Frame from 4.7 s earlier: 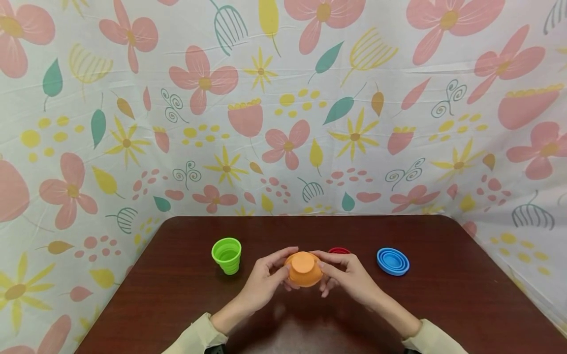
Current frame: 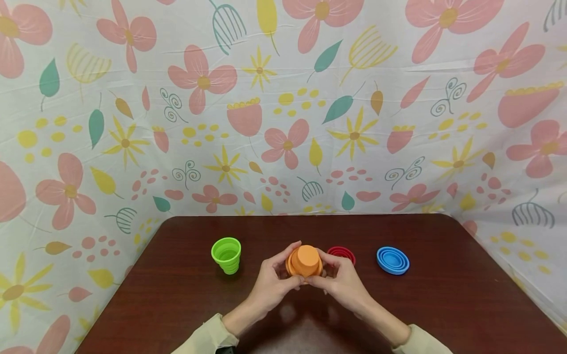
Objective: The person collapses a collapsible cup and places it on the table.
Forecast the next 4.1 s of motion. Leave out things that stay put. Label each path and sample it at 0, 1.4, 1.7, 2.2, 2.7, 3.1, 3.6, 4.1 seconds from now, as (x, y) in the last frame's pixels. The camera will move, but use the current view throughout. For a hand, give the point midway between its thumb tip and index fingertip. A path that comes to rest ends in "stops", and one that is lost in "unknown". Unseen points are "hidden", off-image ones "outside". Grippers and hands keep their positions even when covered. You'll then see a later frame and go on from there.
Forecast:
orange collapsible cup: (305, 263) (303, 269) (302, 270) (302, 270) (302, 272) stops

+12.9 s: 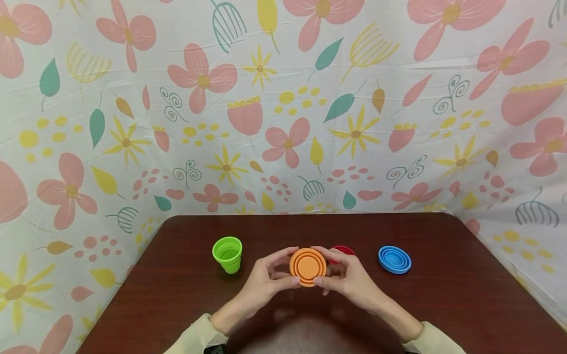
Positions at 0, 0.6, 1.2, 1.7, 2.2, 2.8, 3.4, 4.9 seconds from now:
orange collapsible cup: (307, 266) (308, 265) (306, 267) (305, 269) (305, 268) (302, 266) (294, 252) (293, 256)
left hand: (309, 264) (305, 257) (305, 260) (306, 262) (306, 265) (304, 265) (291, 255) (289, 260)
right hand: (321, 264) (323, 259) (325, 259) (321, 265) (317, 267) (311, 263) (303, 251) (302, 255)

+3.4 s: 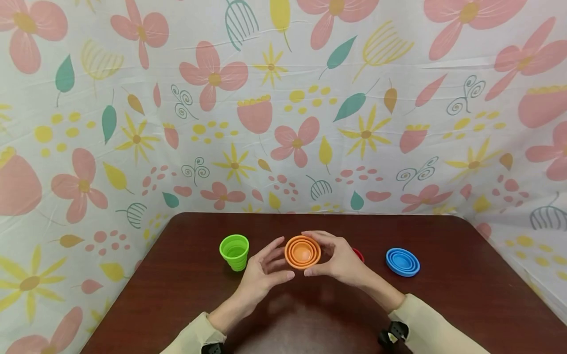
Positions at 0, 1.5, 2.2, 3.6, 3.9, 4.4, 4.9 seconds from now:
left hand: (298, 255) (296, 260) (297, 260) (303, 273) (308, 284) (296, 286) (273, 282)
right hand: (311, 251) (309, 254) (309, 257) (334, 286) (339, 297) (325, 294) (301, 287)

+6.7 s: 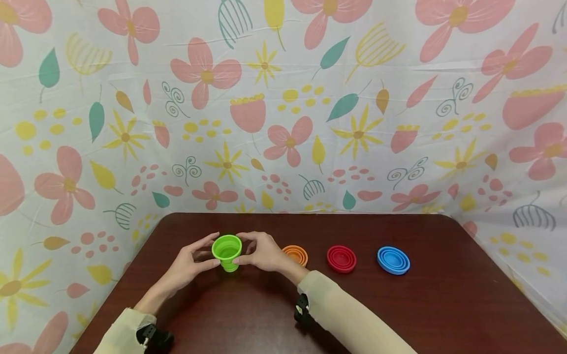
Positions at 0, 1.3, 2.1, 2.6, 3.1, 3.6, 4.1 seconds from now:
green collapsible cup: (227, 253) (233, 259) (253, 262) (270, 265) (287, 268) (301, 271) (304, 271)
left hand: (229, 247) (234, 256) (255, 258) (271, 260) (287, 263) (301, 265) (305, 264)
right hand: (244, 249) (246, 256) (266, 260) (283, 261) (298, 266) (312, 268) (317, 266)

